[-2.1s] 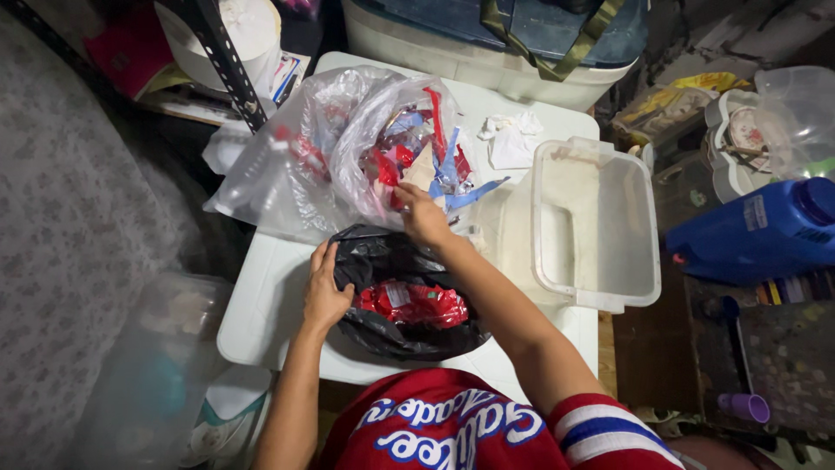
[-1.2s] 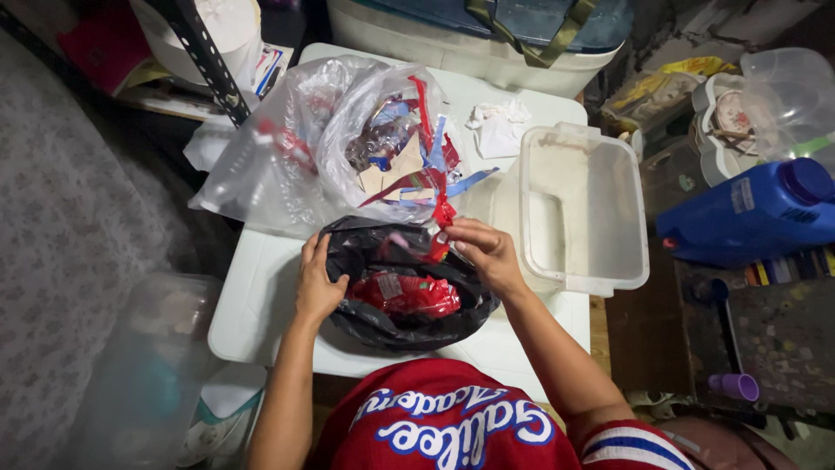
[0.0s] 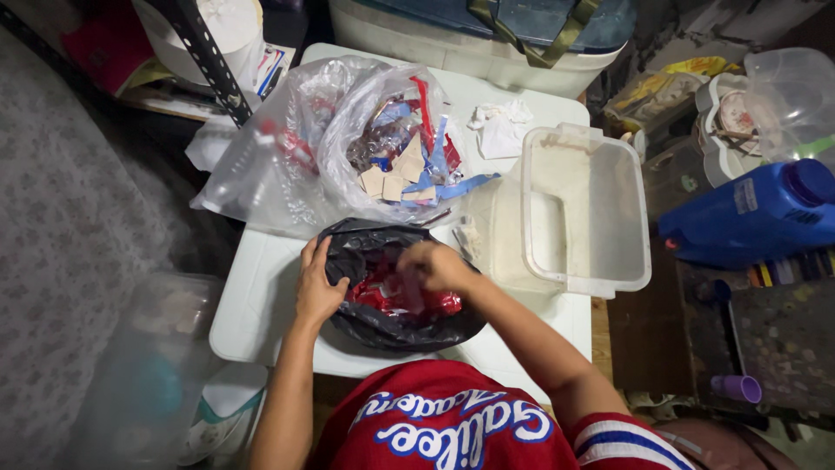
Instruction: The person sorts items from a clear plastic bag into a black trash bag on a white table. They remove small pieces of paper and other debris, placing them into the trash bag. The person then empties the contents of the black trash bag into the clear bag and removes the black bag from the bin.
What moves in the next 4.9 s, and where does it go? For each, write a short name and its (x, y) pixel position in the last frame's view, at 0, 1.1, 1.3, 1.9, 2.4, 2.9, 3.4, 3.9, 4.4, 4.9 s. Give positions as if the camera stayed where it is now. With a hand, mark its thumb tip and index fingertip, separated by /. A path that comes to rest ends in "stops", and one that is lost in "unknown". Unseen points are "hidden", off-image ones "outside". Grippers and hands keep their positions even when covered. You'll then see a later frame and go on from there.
small cardboard piece: (419, 195) (419, 195) (413, 191) (415, 192) (394, 249) (390, 283) (384, 290) (382, 288) (382, 287) hidden
small square cardboard piece: (394, 187) (394, 187) (394, 187) (394, 187) (394, 187) (394, 187) (394, 187) (394, 187) (404, 183) (416, 233)
left hand: (346, 279)/(327, 236) (346, 282)/(327, 239) (347, 282)/(328, 240) (347, 278)/(325, 235) (379, 263)/(384, 246) (383, 284)/(385, 268) (384, 286)/(381, 287) (384, 288)/(386, 281) (386, 287)/(388, 279) (387, 277)/(387, 266)
right hand: (420, 275)/(404, 266) (423, 196)/(409, 177) (422, 198)/(407, 181) (421, 191)/(412, 178) (416, 256)/(408, 249) (421, 258)/(416, 254) (412, 214)/(404, 199) (400, 208)/(387, 197) (417, 204)/(408, 187) (429, 241)/(428, 236)

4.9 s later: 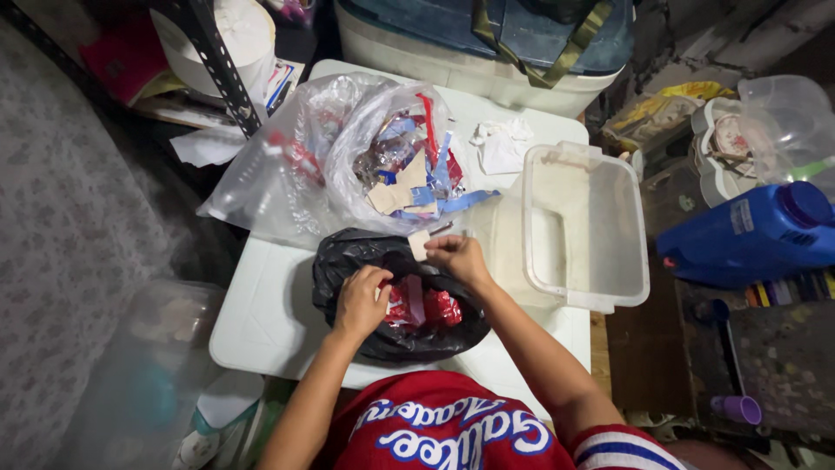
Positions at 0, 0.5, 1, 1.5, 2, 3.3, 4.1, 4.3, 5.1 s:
small square cardboard piece: (419, 244) (410, 305) (396, 316) stops
bunch of cardboard squares: (385, 198) (385, 198) (385, 198) (385, 198) (385, 195) (415, 261) (437, 279) (432, 280) (401, 278)
left hand: (389, 286)/(389, 276) (386, 289)/(391, 281) (390, 300)/(394, 291) (390, 303)/(393, 294) (389, 303)/(392, 293) (392, 255)/(395, 251) (378, 290)/(379, 285) (392, 288)/(392, 282) (388, 280)/(390, 271)
right hand: (431, 252)/(430, 247) (425, 299)/(418, 291) (422, 251)/(419, 245) (405, 212)/(389, 207) (402, 217)/(386, 206) (438, 260)/(440, 245) (449, 276)/(446, 269) (445, 276)/(443, 270) (430, 219)/(426, 212)

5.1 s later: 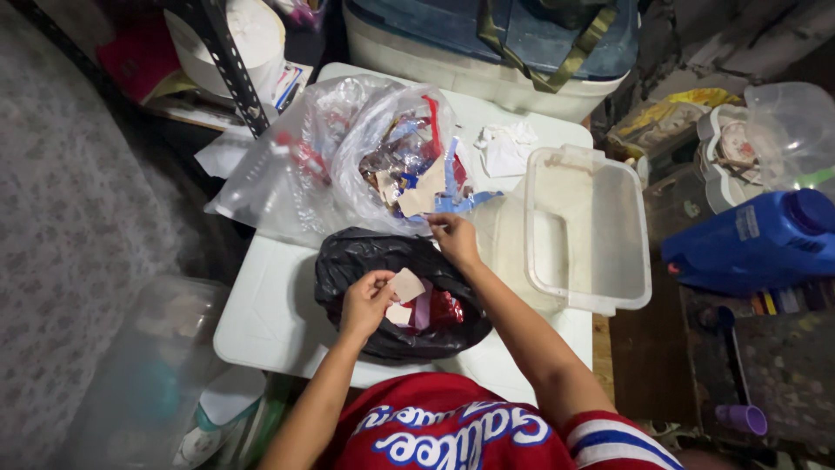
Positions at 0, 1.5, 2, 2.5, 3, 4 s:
bunch of cardboard squares: (406, 285) (395, 309) (398, 308) (398, 308) (398, 308) hidden
bunch of larger cardboard scraps: (421, 192) (425, 186) (425, 247) (440, 263) (441, 272) (437, 273)
left hand: (392, 287)/(394, 279) (394, 289)/(392, 282) (412, 256)/(405, 242) (405, 260)/(408, 253) (390, 272)/(398, 267) (417, 283)/(413, 267)
right hand: (434, 227)/(430, 220) (424, 195)/(423, 193) (437, 246)/(432, 242) (451, 261)/(447, 251) (451, 266)/(448, 255) (443, 271)/(444, 263)

